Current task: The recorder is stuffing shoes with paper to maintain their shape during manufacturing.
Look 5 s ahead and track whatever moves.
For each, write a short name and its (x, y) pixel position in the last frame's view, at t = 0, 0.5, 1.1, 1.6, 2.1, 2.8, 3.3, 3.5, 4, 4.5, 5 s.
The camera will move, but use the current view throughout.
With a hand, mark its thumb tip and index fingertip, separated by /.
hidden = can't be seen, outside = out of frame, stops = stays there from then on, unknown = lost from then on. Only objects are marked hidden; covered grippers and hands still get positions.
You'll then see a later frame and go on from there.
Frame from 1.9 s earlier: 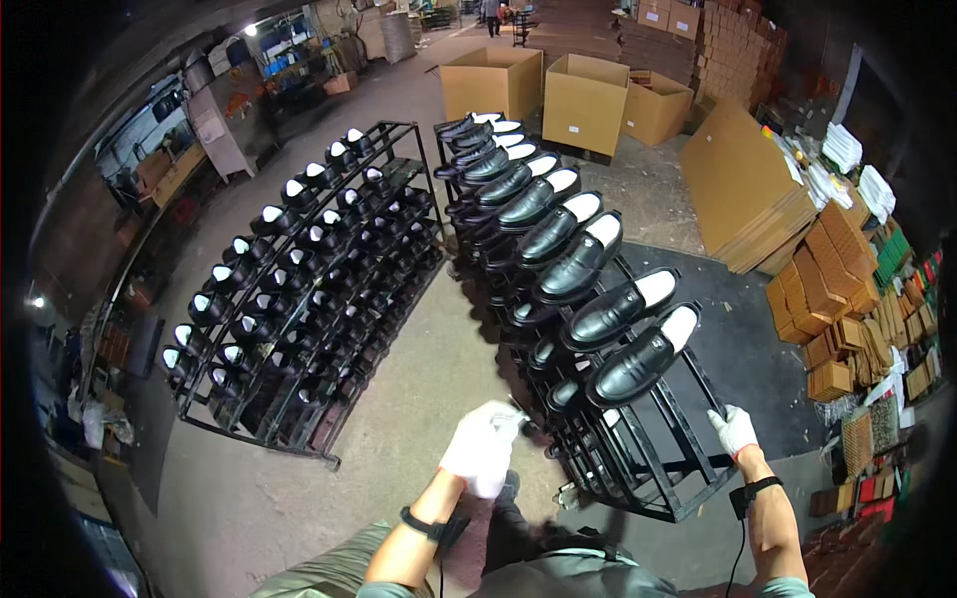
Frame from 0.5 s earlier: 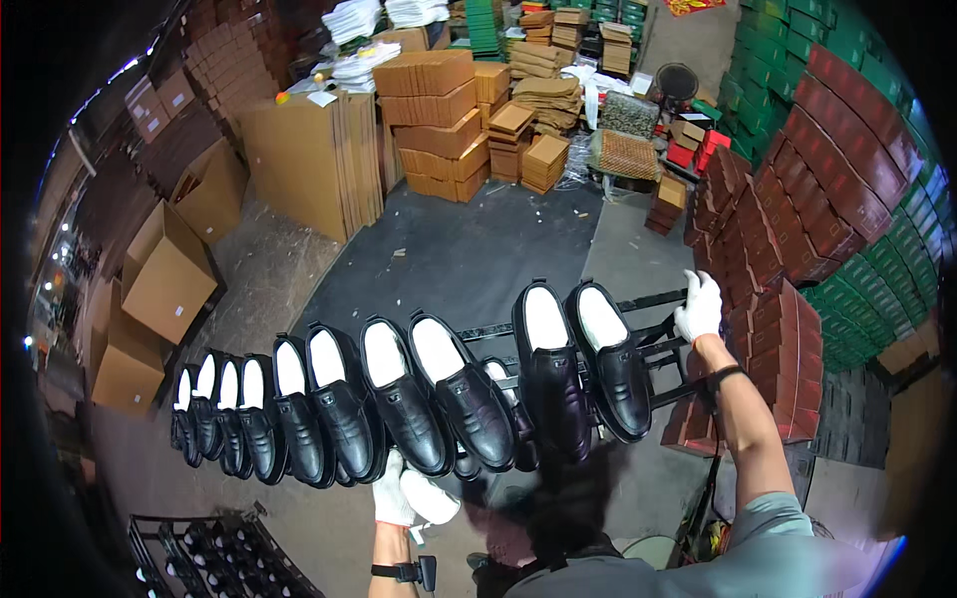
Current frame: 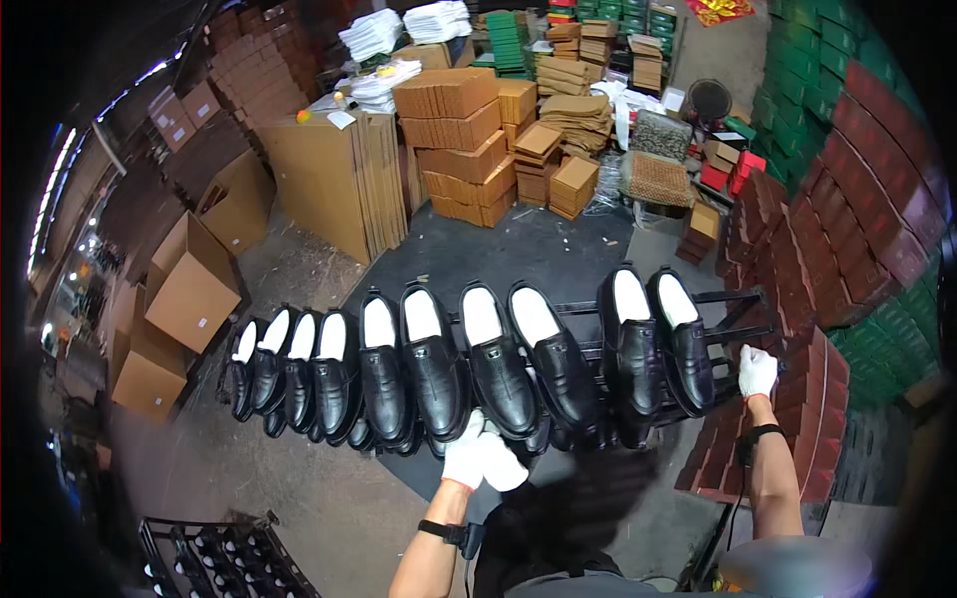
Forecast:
black metal shoe rack: (486, 381) (464, 374) (467, 339) (456, 326) (368, 378) stops
black metal shoe rack: (221, 562) (221, 562) (221, 562) (221, 562) (221, 562) (221, 562) (221, 562) (221, 562) outside outside outside
white paper shoe insert: (501, 465) (499, 454) (521, 411) (529, 410) (361, 566) outside outside outside outside outside outside
left hand: (479, 414)/(490, 420) (490, 403)/(494, 416) (511, 364)/(516, 379) (519, 361)/(521, 372) (335, 552)/(339, 550) outside outside outside outside outside outside
right hand: (745, 346)/(745, 361) (753, 353)/(755, 364) (759, 359)/(766, 361) (716, 385)/(730, 379) (431, 504)/(432, 499) outside outside outside outside outside outside

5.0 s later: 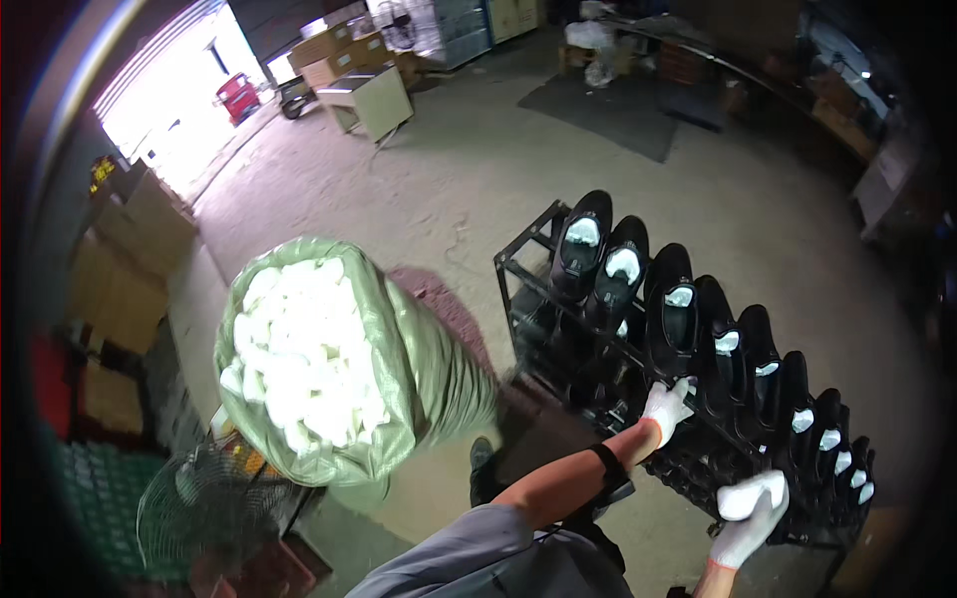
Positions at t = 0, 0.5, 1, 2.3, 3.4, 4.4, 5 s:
white paper shoe insert: (746, 496) (573, 231) (579, 241) (573, 247) stops
white paper shoe insert: hidden hidden hidden (497, 339) (622, 288) (610, 286) (610, 286)
white paper shoe insert: hidden hidden hidden hidden hidden (689, 348) (668, 313)
white paper shoe insert: hidden hidden hidden hidden hidden (644, 395) (644, 416)
left hand: (686, 380)/(686, 378) (469, 392)/(473, 383) (338, 373)/(311, 335) (449, 411)/(480, 349) (501, 334)/(528, 333) (655, 418)/(668, 379) (655, 430)/(653, 397)
right hand: (769, 490)/(774, 474) (584, 227)/(600, 221) (599, 249)/(600, 234) (512, 352)/(520, 336) (609, 284)/(622, 289) (688, 384)/(677, 345) (667, 322)/(677, 305)

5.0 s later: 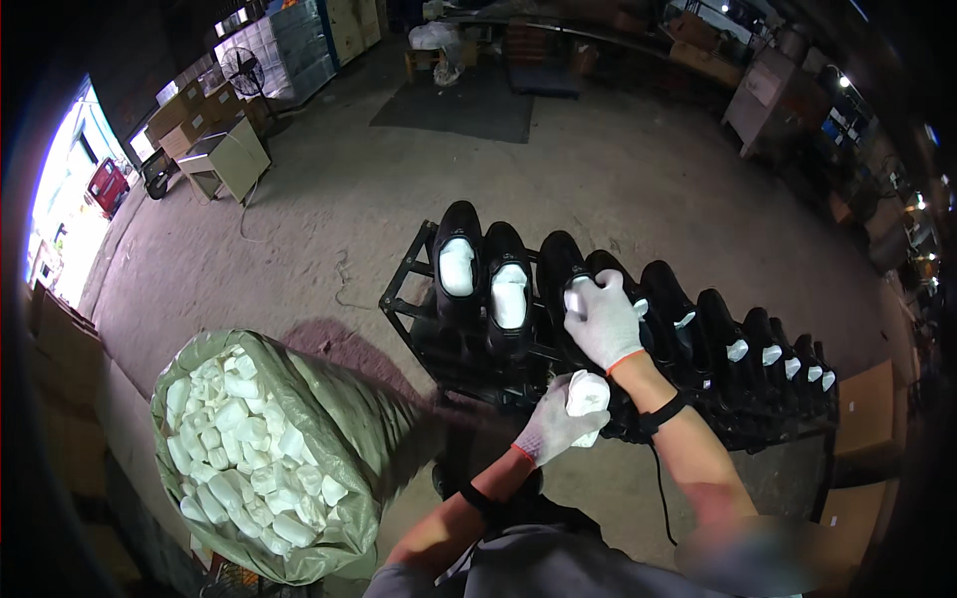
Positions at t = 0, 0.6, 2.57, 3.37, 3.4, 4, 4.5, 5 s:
white paper shoe insert: (586, 401) (613, 408) (646, 330) stops
white paper shoe insert: hidden hidden hidden (712, 327) (706, 326) (692, 336) (699, 353) (699, 353)
white paper shoe insert: hidden hidden hidden (652, 487) (652, 487) (643, 440) (727, 443) (753, 433)
white paper shoe insert: hidden hidden hidden (630, 455) (629, 456) (613, 417) (705, 413) (719, 423)
left hand: (603, 414)/(589, 383) (597, 410)/(607, 369) (295, 481)/(273, 464) (643, 506)/(655, 467) (643, 506)/(653, 466) (644, 464)/(633, 422) (693, 463)/(722, 431) (734, 460)/(742, 427)
right hand: (579, 309)/(584, 290) (615, 399)/(615, 356) (272, 454)/(258, 425) (707, 332)/(723, 313) (702, 334)/(716, 316) (687, 344)/(693, 331) (739, 440)/(729, 404) (755, 461)/(762, 409)

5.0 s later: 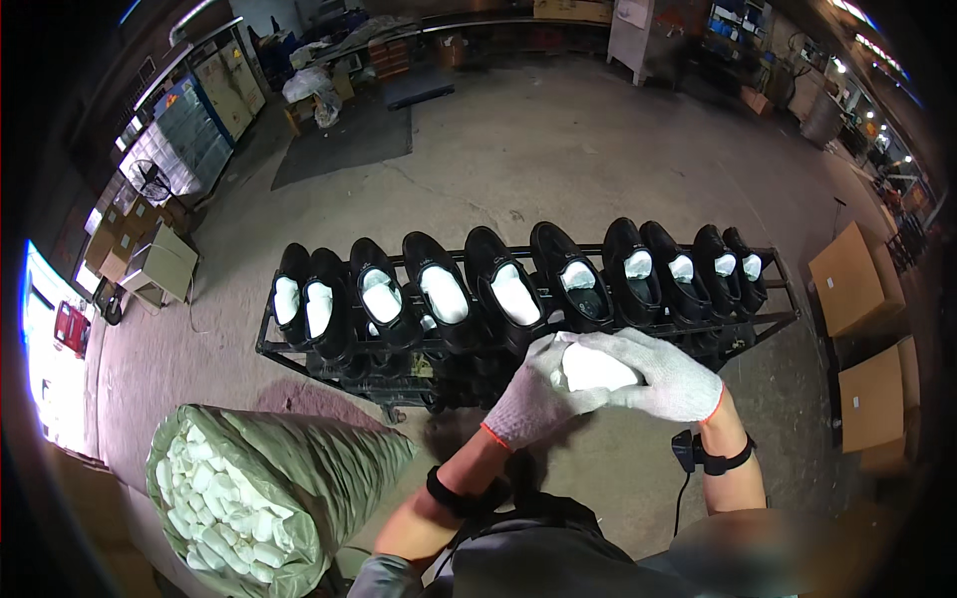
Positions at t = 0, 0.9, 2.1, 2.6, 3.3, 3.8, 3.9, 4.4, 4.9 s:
white paper shoe insert: (598, 368) (585, 287) (589, 277) (587, 303) (575, 293) stops
white paper shoe insert: (559, 366) (567, 400) (569, 407) (545, 404) (600, 372) (644, 271) (638, 270) (660, 294) (623, 299)
left hand: (600, 404)/(597, 362) (589, 420)/(582, 394) (587, 427)/(583, 400) (561, 426)/(556, 402) (589, 390)/(583, 360) (627, 413)/(625, 394) (620, 410)/(617, 391) (642, 358)/(644, 349) (618, 382)/(624, 366)
right hand: (610, 402)/(592, 336) (582, 293)/(587, 274) (584, 283)/(588, 277) (585, 296)/(582, 284) (605, 388)/(605, 340) (641, 274)/(651, 253) (633, 276)/(645, 256) (642, 292)/(651, 287) (626, 297)/(628, 295)

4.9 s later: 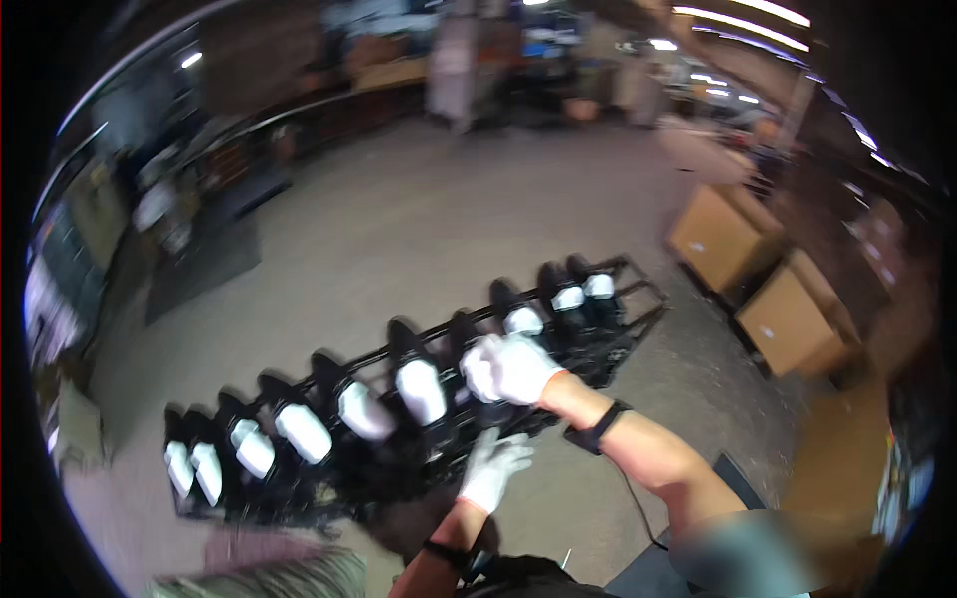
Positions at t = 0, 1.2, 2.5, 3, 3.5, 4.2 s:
white paper shoe insert: hidden hidden outside (628, 319) (547, 317) (534, 348)
white paper shoe insert: hidden hidden hidden (560, 493) (589, 421) (574, 415)
white paper shoe insert: hidden hidden hidden (560, 528) (597, 442) (576, 434)
right hand: (480, 372)/(483, 368) (226, 578)/(204, 555) (268, 588)/(256, 570) (630, 310)/(642, 294) (544, 312)/(549, 298) (531, 359)/(536, 352)

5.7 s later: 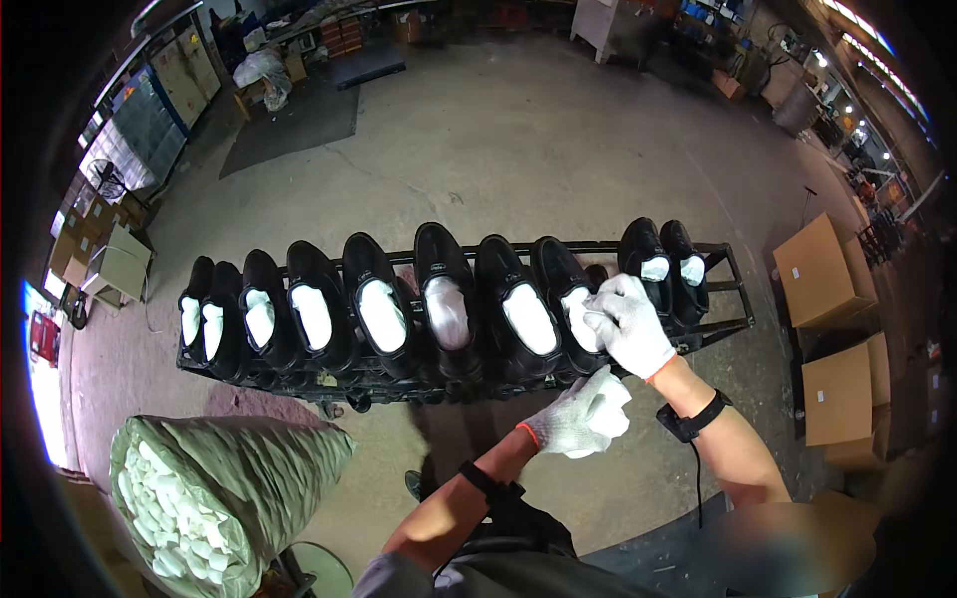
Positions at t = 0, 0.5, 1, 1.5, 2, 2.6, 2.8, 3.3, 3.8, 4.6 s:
white paper shoe insert: (607, 393) (604, 395) (604, 407) (653, 395) (684, 276) (645, 287) stops
white paper shoe insert: (607, 420) (603, 420) (595, 434) (630, 431) (645, 381) (635, 383) (635, 378) (641, 374) (706, 367) (692, 292)
left hand: (598, 427)/(613, 383) (601, 430)/(609, 384) (593, 451)/(600, 376) (635, 453)/(638, 382) (654, 404)/(656, 366) (650, 381)/(648, 366) (647, 382)/(647, 365) (649, 375)/(656, 365) (691, 400)/(694, 341) (677, 363)/(651, 322)
right hand: (590, 318)/(588, 308) (584, 320)/(586, 308) (604, 326)/(600, 309) (652, 400)/(662, 358) (687, 289)/(703, 256) (641, 291)/(644, 294) (646, 297)/(650, 291) (672, 309)/(667, 288) (706, 377)/(724, 339) (690, 296)/(698, 284)

